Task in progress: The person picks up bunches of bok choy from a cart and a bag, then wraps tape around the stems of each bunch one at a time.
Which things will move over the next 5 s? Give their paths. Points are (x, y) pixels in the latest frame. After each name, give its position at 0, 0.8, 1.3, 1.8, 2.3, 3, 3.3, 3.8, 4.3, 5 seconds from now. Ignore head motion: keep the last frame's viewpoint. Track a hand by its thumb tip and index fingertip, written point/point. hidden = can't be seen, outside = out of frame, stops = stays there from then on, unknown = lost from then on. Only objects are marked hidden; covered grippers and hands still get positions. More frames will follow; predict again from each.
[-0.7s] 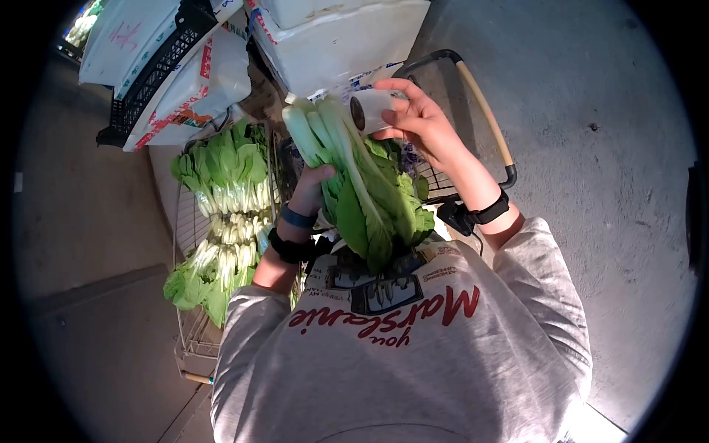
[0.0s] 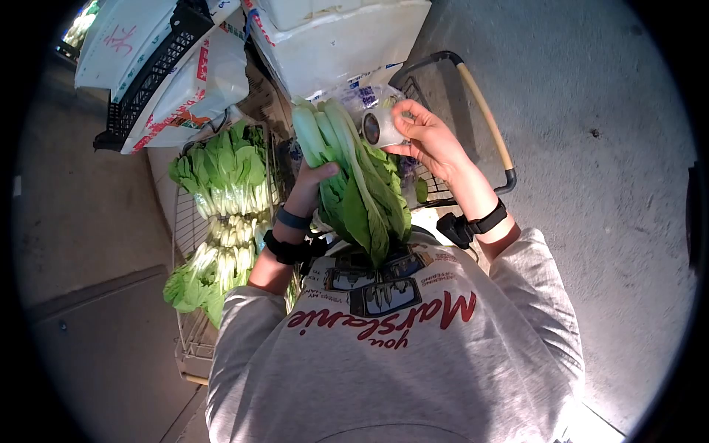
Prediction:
bunch of bok choy: (357, 183) (355, 178) (357, 181) (366, 184) (376, 182) (379, 184) (377, 185) (369, 189) (365, 195) (371, 195)
roll of clear tape: (382, 127) (376, 122) (375, 131) (388, 136) (395, 137) (402, 143) (400, 142) (389, 166) (375, 173) (377, 164)
left hand: (334, 162)/(338, 137) (343, 158)/(345, 136) (343, 161)/(345, 139) (362, 165)/(360, 141) (369, 161)/(372, 143) (374, 162)/(376, 141) (372, 163)/(374, 143) (363, 160)/(366, 145) (347, 169)/(357, 150) (348, 163)/(361, 161)
right hand: (393, 118)/(391, 112) (378, 129)/(375, 104) (381, 125)/(378, 115) (390, 128)/(386, 123) (398, 139)/(395, 129) (414, 122)/(416, 118) (400, 128)/(404, 115) (390, 159)/(383, 135) (365, 167)/(364, 150) (394, 138)/(378, 134)

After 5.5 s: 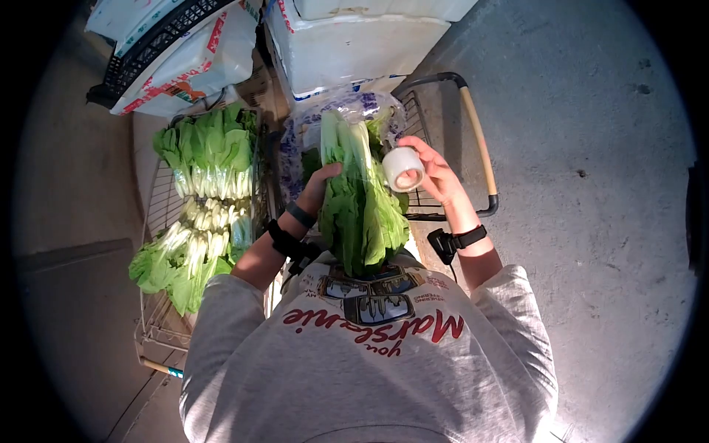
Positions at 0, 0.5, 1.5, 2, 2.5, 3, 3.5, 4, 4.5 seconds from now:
bunch of bok choy: (358, 195) (353, 190) (351, 216) (355, 199) (358, 186) (354, 216) (363, 221) (366, 188) (374, 193)
roll of clear tape: (403, 169) (400, 166) (397, 162) (390, 192) (385, 183) (379, 173) (396, 166) (421, 201) (396, 174)
left hand: (338, 162)/(358, 162) (366, 172)/(371, 141) (375, 212)/(364, 189) (369, 196)/(353, 171) (375, 189)/(377, 158) (370, 218)/(369, 195) (379, 222)/(369, 199) (378, 193)/(380, 181) (373, 207)/(388, 180)
right hand: (419, 163)/(401, 138) (387, 178)/(376, 150) (399, 155)/(400, 148) (389, 197)/(393, 169) (383, 203)/(385, 160) (393, 159)/(374, 156) (405, 157)/(397, 147) (430, 197)/(428, 175) (401, 185)/(392, 151)

